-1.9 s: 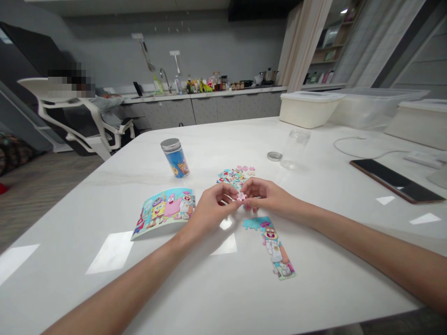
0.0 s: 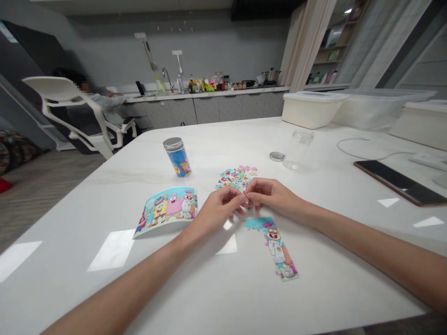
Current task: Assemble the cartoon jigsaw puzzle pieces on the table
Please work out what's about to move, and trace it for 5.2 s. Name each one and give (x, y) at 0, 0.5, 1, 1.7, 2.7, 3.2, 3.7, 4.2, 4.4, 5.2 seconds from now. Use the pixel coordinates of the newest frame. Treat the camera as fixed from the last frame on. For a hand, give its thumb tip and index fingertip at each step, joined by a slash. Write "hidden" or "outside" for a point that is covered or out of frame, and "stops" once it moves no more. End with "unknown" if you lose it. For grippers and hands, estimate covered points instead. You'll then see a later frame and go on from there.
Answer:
left hand: (247, 195)/(245, 203) (247, 206)/(243, 199) (247, 202)/(242, 199) (250, 205)/(238, 202) (247, 204)/(240, 198) (251, 206)/(241, 201) (247, 200)/(241, 201) stops
right hand: (243, 196)/(246, 198) (244, 208)/(246, 195) (242, 203)/(245, 197) (242, 201)/(242, 198) (243, 204)/(243, 197) (242, 206)/(244, 198) (242, 199)/(246, 198) (244, 199)/(246, 198) stops

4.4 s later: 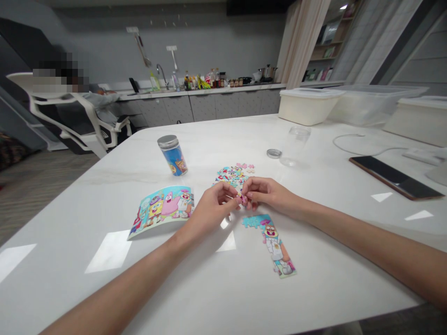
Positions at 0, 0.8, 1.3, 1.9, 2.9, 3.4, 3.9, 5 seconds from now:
pink puzzle piece with dark red mouth: (239, 197) (241, 198) (242, 204) (246, 211) (244, 229) (246, 240) (248, 245) (245, 246)
plain pink puzzle piece: (244, 200) (246, 197) (256, 180) (263, 175) (272, 185) hidden hidden hidden
left hand: (245, 198)/(236, 197) (244, 201)/(236, 197) (250, 204)/(240, 202) (247, 210)/(244, 211) (247, 228)/(239, 226) (246, 242)/(243, 241) (247, 249)/(250, 248) (243, 231)/(225, 246)
right hand: (242, 197)/(244, 196) (243, 195)/(243, 193) (261, 176)/(258, 179) (268, 174)/(262, 176) (277, 184)/(270, 184) (279, 184)/(278, 190) (278, 185)/(288, 188) (272, 186)/(279, 177)

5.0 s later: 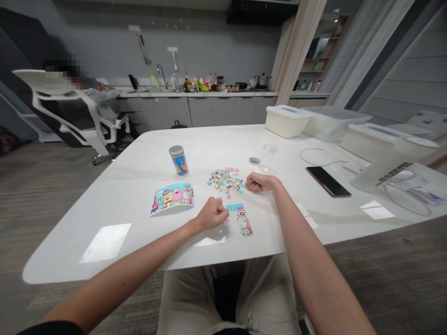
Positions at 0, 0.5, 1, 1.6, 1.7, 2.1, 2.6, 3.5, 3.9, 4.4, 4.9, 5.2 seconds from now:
cartoon reference picture card: (172, 196) (172, 196) (172, 196) (172, 196) (172, 196) (175, 200) (194, 199) (183, 203) (185, 204) (192, 208) (200, 207) (200, 207)
left hand: (225, 212)/(214, 219) (225, 206)/(216, 213) (225, 207)/(217, 213) (218, 194)/(214, 198) (208, 186)/(203, 184) (196, 202)/(192, 188) (212, 191)/(211, 179) (189, 195)/(178, 188) (196, 193)/(181, 191) (210, 196)/(199, 200) (208, 191)/(206, 185) (208, 191)/(207, 187)
right hand: (248, 185)/(253, 179) (238, 174)/(235, 173) (240, 172)/(237, 174) (244, 173)/(239, 171) (241, 172)/(237, 171) (221, 179)/(217, 179) (209, 186)/(215, 191) (210, 195)/(217, 198) (210, 199)/(217, 201) (223, 179)/(223, 173) (220, 183)/(219, 178) (222, 182)/(218, 179)

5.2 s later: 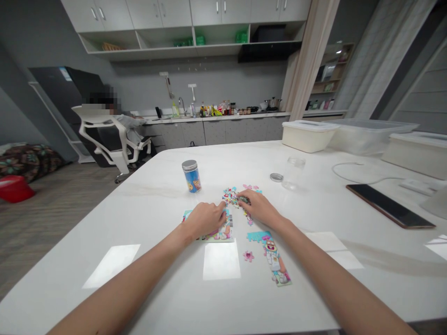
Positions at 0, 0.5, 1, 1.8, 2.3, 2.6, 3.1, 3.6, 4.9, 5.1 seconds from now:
left hand: (224, 212)/(221, 207) (223, 212)/(223, 204) (225, 214)/(224, 207) (228, 217)/(235, 206) (230, 218)/(230, 213) stops
right hand: (239, 202)/(235, 197) (244, 202)/(236, 200) (245, 202)/(238, 197) (243, 204)/(240, 202) (247, 203)/(240, 198) (247, 204)/(241, 199) (251, 199)/(245, 198) (270, 193)/(269, 190) (237, 203)/(236, 205) (238, 203)/(239, 204)

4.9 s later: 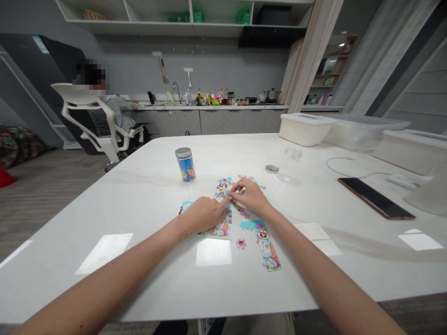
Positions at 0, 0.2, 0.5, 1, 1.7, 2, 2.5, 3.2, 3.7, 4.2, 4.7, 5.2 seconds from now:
left hand: (223, 208)/(226, 200) (223, 208)/(225, 202) (223, 208)/(223, 203) (225, 208)/(224, 202) (222, 205)/(220, 196) (217, 203)/(213, 198) (215, 205)/(213, 200) (215, 202)/(221, 195) (216, 204)/(221, 197) (217, 202)/(219, 193) (219, 205)/(217, 194) (223, 212)/(222, 195)
right hand: (231, 193)/(231, 194) (233, 192)/(234, 194) (235, 191)/(235, 192) (250, 185)/(247, 187) (256, 185)/(250, 182) (250, 185)/(243, 182) (248, 191)/(241, 195) (243, 191)/(235, 194) (248, 184)/(243, 188) (251, 189)/(247, 190) (245, 199)/(242, 199) (245, 199)/(240, 197)

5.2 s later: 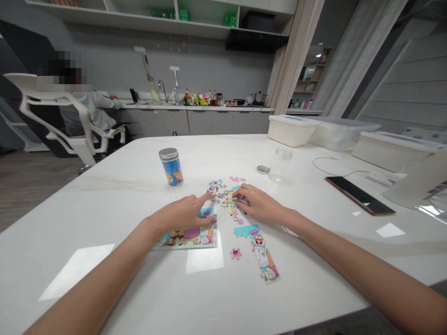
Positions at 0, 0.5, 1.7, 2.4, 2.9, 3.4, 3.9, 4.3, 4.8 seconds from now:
left hand: (215, 219)/(213, 200) (207, 210)/(202, 215) stops
right hand: (238, 203)/(232, 201) (238, 203)/(231, 203) (236, 200)/(232, 199) (235, 201)/(232, 203) (235, 200)/(231, 202) (237, 213)/(234, 213) (235, 210)/(233, 212) (236, 206)/(234, 209) (233, 211)/(232, 211)

